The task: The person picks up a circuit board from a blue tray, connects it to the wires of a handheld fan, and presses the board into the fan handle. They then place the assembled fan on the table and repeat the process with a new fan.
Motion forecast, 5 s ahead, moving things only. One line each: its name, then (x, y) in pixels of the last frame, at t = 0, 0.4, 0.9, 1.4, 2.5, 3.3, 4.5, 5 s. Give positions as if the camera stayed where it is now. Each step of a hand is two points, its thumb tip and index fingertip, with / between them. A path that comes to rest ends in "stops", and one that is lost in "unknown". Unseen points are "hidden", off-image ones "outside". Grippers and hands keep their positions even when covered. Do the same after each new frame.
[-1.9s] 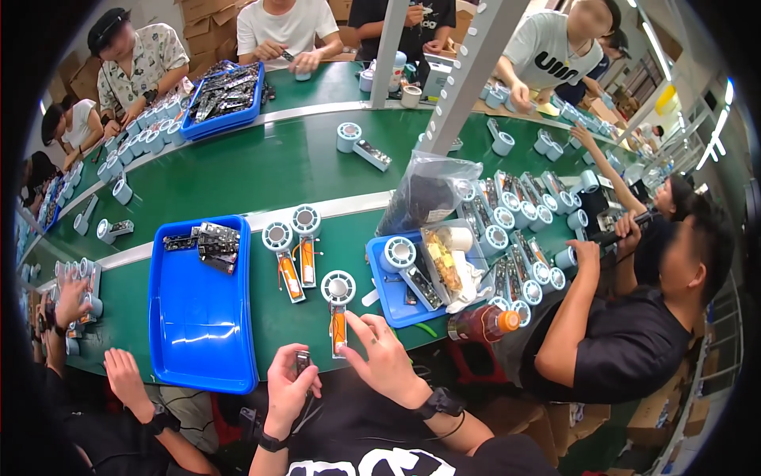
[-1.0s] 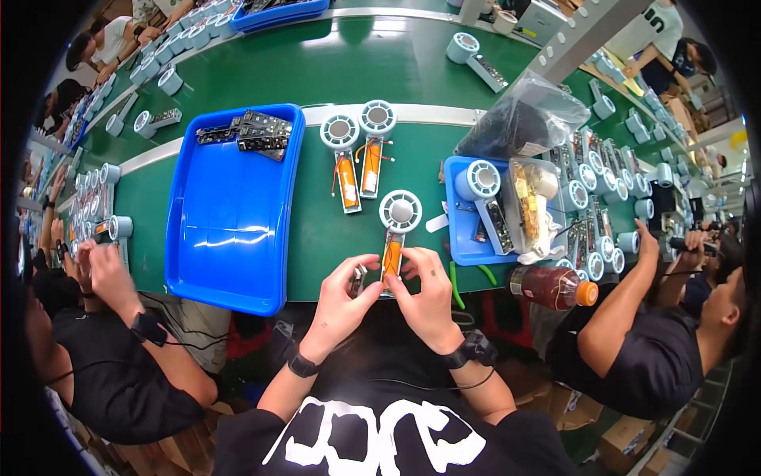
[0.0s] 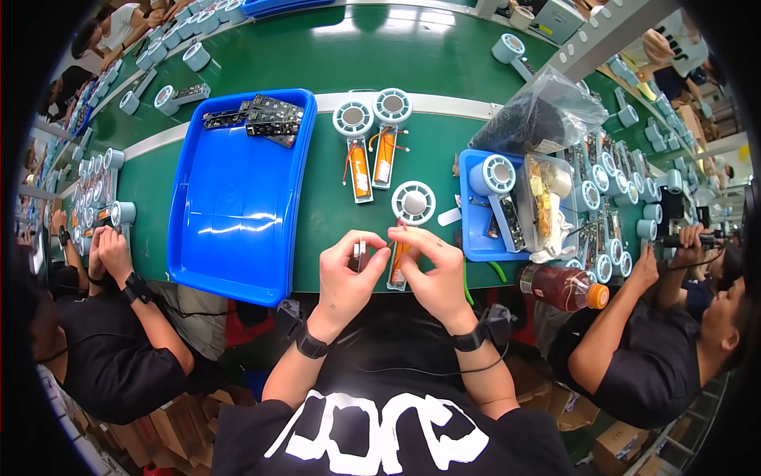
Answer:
black circuit board: (359, 253) (363, 246) (373, 247) (374, 244) (384, 253) (384, 252) (433, 254) (436, 247)
left hand: (383, 247)/(380, 244) (358, 242)/(374, 236) (373, 251)/(375, 235) (375, 248)/(376, 234) (379, 258)/(386, 248) (381, 263)/(387, 253) (386, 251)/(392, 235) (408, 252)/(409, 237)
right hand: (399, 251)/(393, 234) (389, 246)/(387, 234) (385, 246)/(387, 237) (386, 246)/(388, 239) (395, 258)/(398, 246) (398, 254)/(393, 243) (427, 270)/(435, 238) (433, 262)/(438, 232)

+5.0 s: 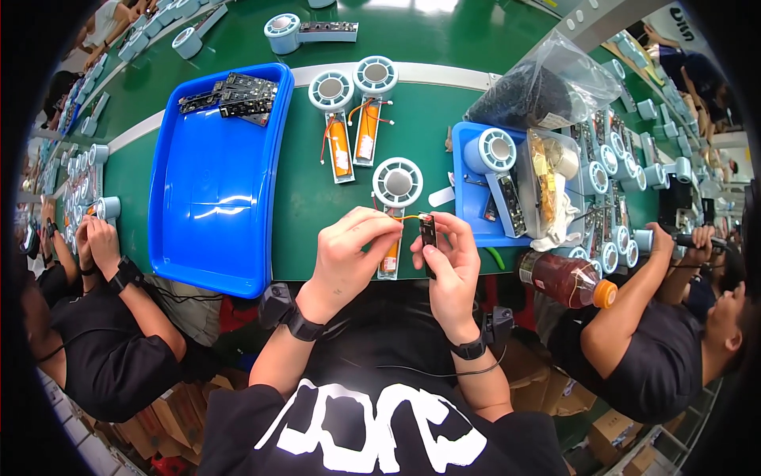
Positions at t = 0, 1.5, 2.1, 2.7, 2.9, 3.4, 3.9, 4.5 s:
black circuit board: (428, 232) (421, 225) (413, 228) (412, 226) (412, 226) (409, 234) (410, 242) (432, 239)
left hand: (397, 238)/(397, 221) (389, 226)/(388, 219) (397, 226)/(392, 222) (396, 222)/(391, 219) (395, 224)/(391, 218) (398, 236)/(400, 217) (396, 243)/(397, 231) (381, 214)/(375, 201)
right hand: (424, 248)/(430, 215) (422, 234)/(425, 213) (411, 240)/(413, 218) (410, 240)/(412, 220) (408, 239)/(411, 220) (410, 245)/(408, 224) (415, 251)/(408, 231) (435, 238)/(438, 211)

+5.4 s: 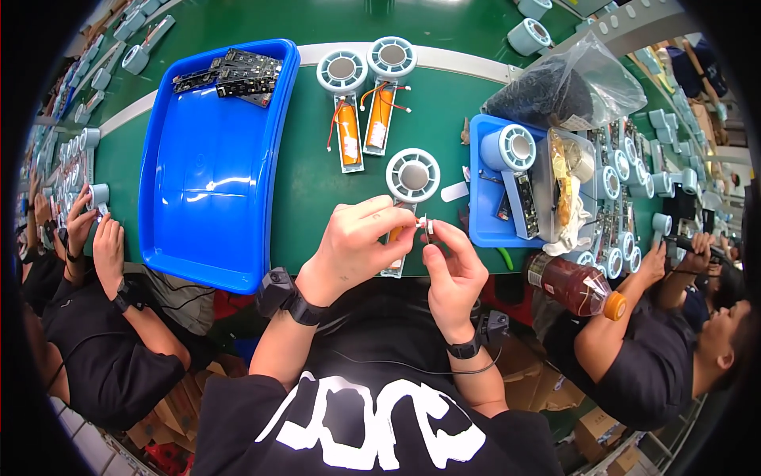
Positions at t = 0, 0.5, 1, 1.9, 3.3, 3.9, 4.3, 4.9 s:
black circuit board: (428, 230) (423, 229) (427, 228) (445, 235) (434, 236) (430, 230) (426, 218) (422, 217)
left hand: (408, 229)/(410, 220) (405, 227)/(409, 221) (405, 226)/(407, 218) (394, 226)/(405, 207) (389, 223)/(401, 206) (392, 228)/(405, 210) (391, 231)/(405, 208) (399, 238)/(410, 208)
right hand: (424, 248)/(432, 222) (423, 244)/(430, 218) (427, 242)/(428, 217) (438, 237)/(436, 215) (428, 235)/(430, 213) (421, 234)/(430, 210) (428, 228)/(436, 203) (424, 222)/(431, 206)

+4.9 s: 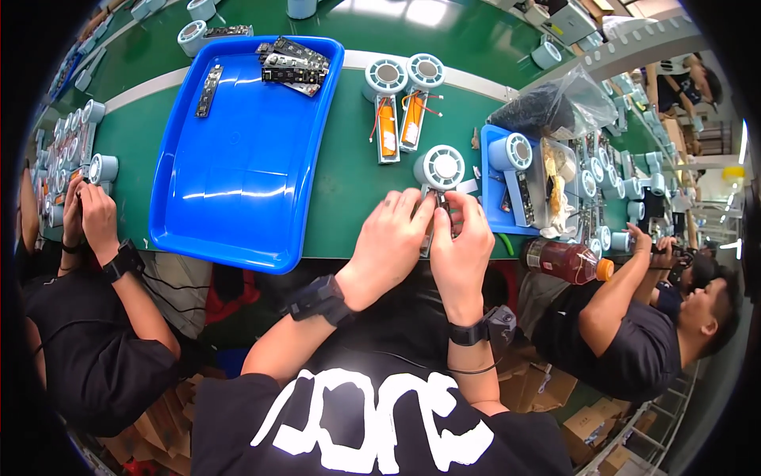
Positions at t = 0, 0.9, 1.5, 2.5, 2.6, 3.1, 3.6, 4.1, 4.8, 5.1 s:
light blue handheld fan: (438, 194) (429, 196) (446, 17) (490, 30) stops
black circuit board: (441, 205) (432, 213) (452, 23) (489, 43) stops
light blue handheld fan: (303, 7) (303, 7) (303, 7) (427, 208) (427, 207) (426, 190) stops
black circuit board: (208, 92) (208, 92) (208, 92) (217, 80) (215, 87) (368, 299) (387, 260) (385, 224) (391, 185) (412, 191)
left hand: (418, 225)/(430, 197) (386, 243)/(402, 223) (400, 223)/(403, 205) (227, 98)/(213, 86) (220, 111)/(208, 96) (361, 307)/(365, 276) (395, 262)/(391, 251) (407, 225)/(406, 224) (389, 187)/(395, 174) (405, 190)/(416, 178)
right hand: (442, 210)/(448, 195) (420, 227)/(440, 206) (436, 26)/(454, 25) (405, 176)/(455, 164) (412, 174)/(461, 165) (388, 285)/(387, 267) (434, 215)/(435, 204) (436, 216)/(439, 206) (429, 195)/(428, 185) (426, 194)/(429, 184)

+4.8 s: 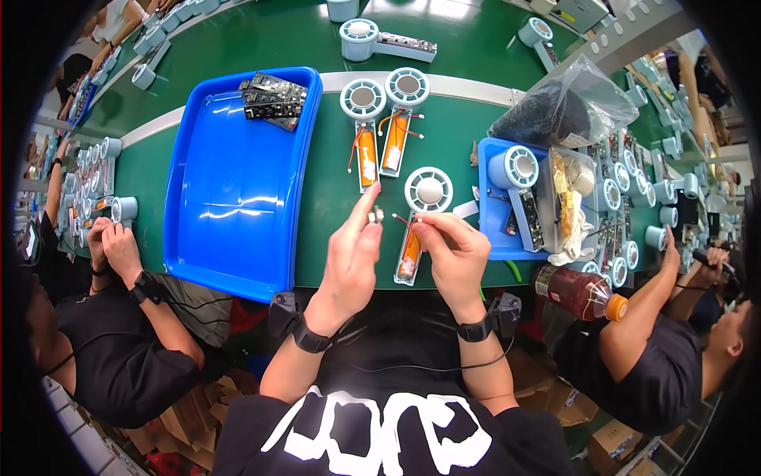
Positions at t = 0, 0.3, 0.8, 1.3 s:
black circuit board: (375, 219) (398, 223) stops
left hand: (371, 223)/(382, 205) (390, 223)/(406, 207) (395, 226)/(407, 210) (397, 226)/(410, 211)

